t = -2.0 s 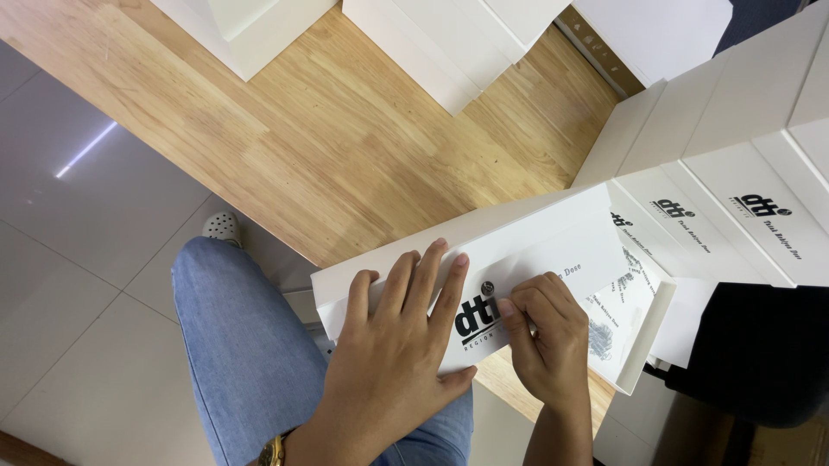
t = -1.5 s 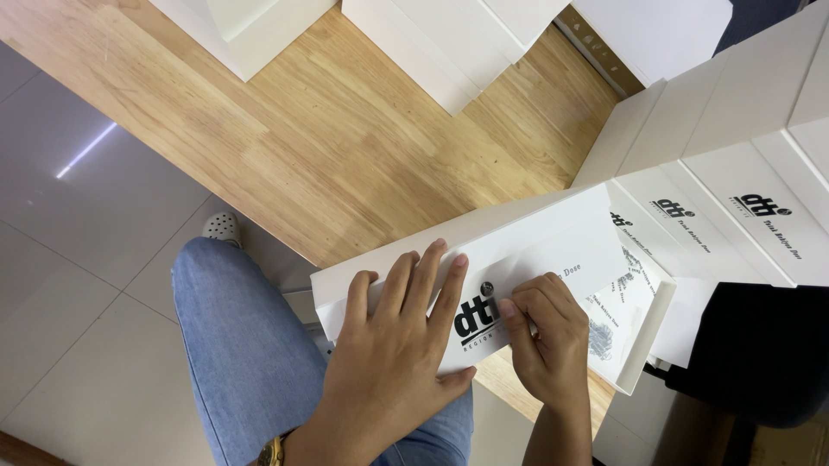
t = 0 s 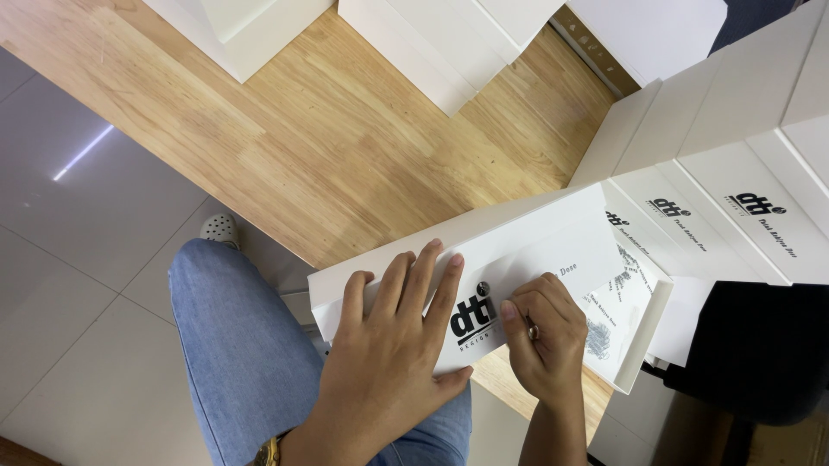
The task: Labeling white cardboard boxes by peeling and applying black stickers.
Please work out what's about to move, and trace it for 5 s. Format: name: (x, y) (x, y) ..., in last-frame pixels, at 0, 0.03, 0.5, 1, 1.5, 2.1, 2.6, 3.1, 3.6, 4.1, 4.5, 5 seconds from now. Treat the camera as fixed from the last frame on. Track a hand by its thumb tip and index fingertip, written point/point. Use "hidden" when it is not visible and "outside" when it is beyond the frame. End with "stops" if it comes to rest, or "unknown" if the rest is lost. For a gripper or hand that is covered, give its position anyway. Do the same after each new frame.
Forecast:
clear sticker transfer film: (531, 287) (531, 287) (531, 288) (532, 288) (532, 288) (530, 294) (530, 294) (530, 298) (527, 306) stops
right hand: (510, 298)/(514, 325) (510, 298)/(513, 325) (511, 300)/(516, 328) (512, 303)/(517, 332) (513, 305)/(517, 331) (513, 314)/(517, 337) (513, 315)/(519, 337) (517, 321)/(527, 345) (514, 337)/(523, 356) (514, 341)/(526, 360) stops

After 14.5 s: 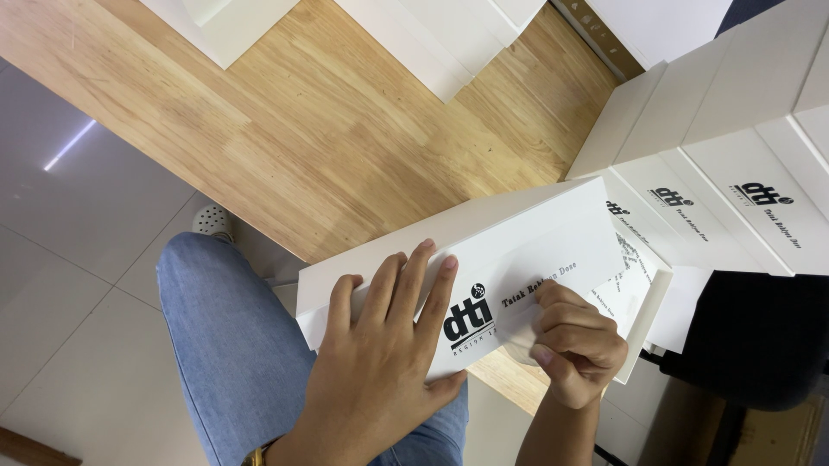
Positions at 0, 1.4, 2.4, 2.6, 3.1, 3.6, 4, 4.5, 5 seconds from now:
white cardboard box with dti logo: (465, 273) (467, 281) (475, 277) (479, 274) (473, 281) (425, 308) (424, 307) (434, 311) (439, 300)
clear sticker transfer film: (531, 311) (606, 363) (570, 437) (574, 432) (571, 441) (571, 441) (571, 441) hidden hidden
left hand: (454, 368)/(448, 259) (455, 362)/(449, 259) (456, 357)/(433, 253) (457, 358)/(430, 256) (450, 366)/(434, 254) (403, 380)/(413, 284) (405, 363)/(425, 328) (410, 390)/(409, 388) (396, 369)/(385, 327)
right hand: (534, 348)/(547, 358) (630, 367)/(602, 375) outside/(629, 454) (544, 441)/(569, 422) (556, 458)/outside (449, 399)/(452, 384) outside outside/(593, 462) (606, 448)/(598, 440)

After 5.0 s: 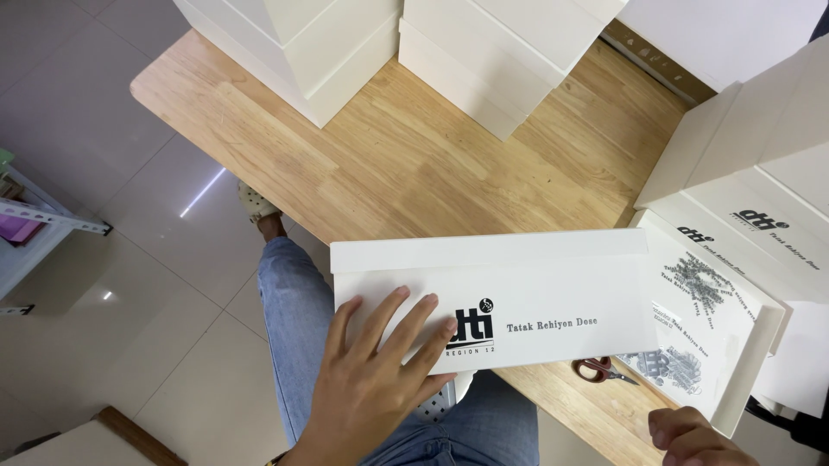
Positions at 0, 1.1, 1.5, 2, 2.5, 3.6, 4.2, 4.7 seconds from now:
white cardboard box with dti logo: (492, 304) (481, 302) (447, 281) (418, 276) (414, 276) (414, 276) (462, 308) (485, 330)
black and pale blue squeegee: hidden hidden (539, 429) (515, 386) (484, 330) (477, 343) (648, 392) (622, 401)
left hand: (455, 366)/(445, 324) (449, 358)/(445, 319) (439, 324)/(432, 301) (417, 273)/(417, 244) (411, 273)/(418, 256) (405, 280)/(414, 256) (459, 390)/(421, 258) (454, 417)/(440, 270)
right hand: outside (492, 398)/(512, 369) (538, 393)/(563, 365) (556, 358)/(596, 333) (505, 361)/(526, 317) (500, 371)/(527, 338) (661, 411)/(692, 398) (544, 384)/(563, 358)

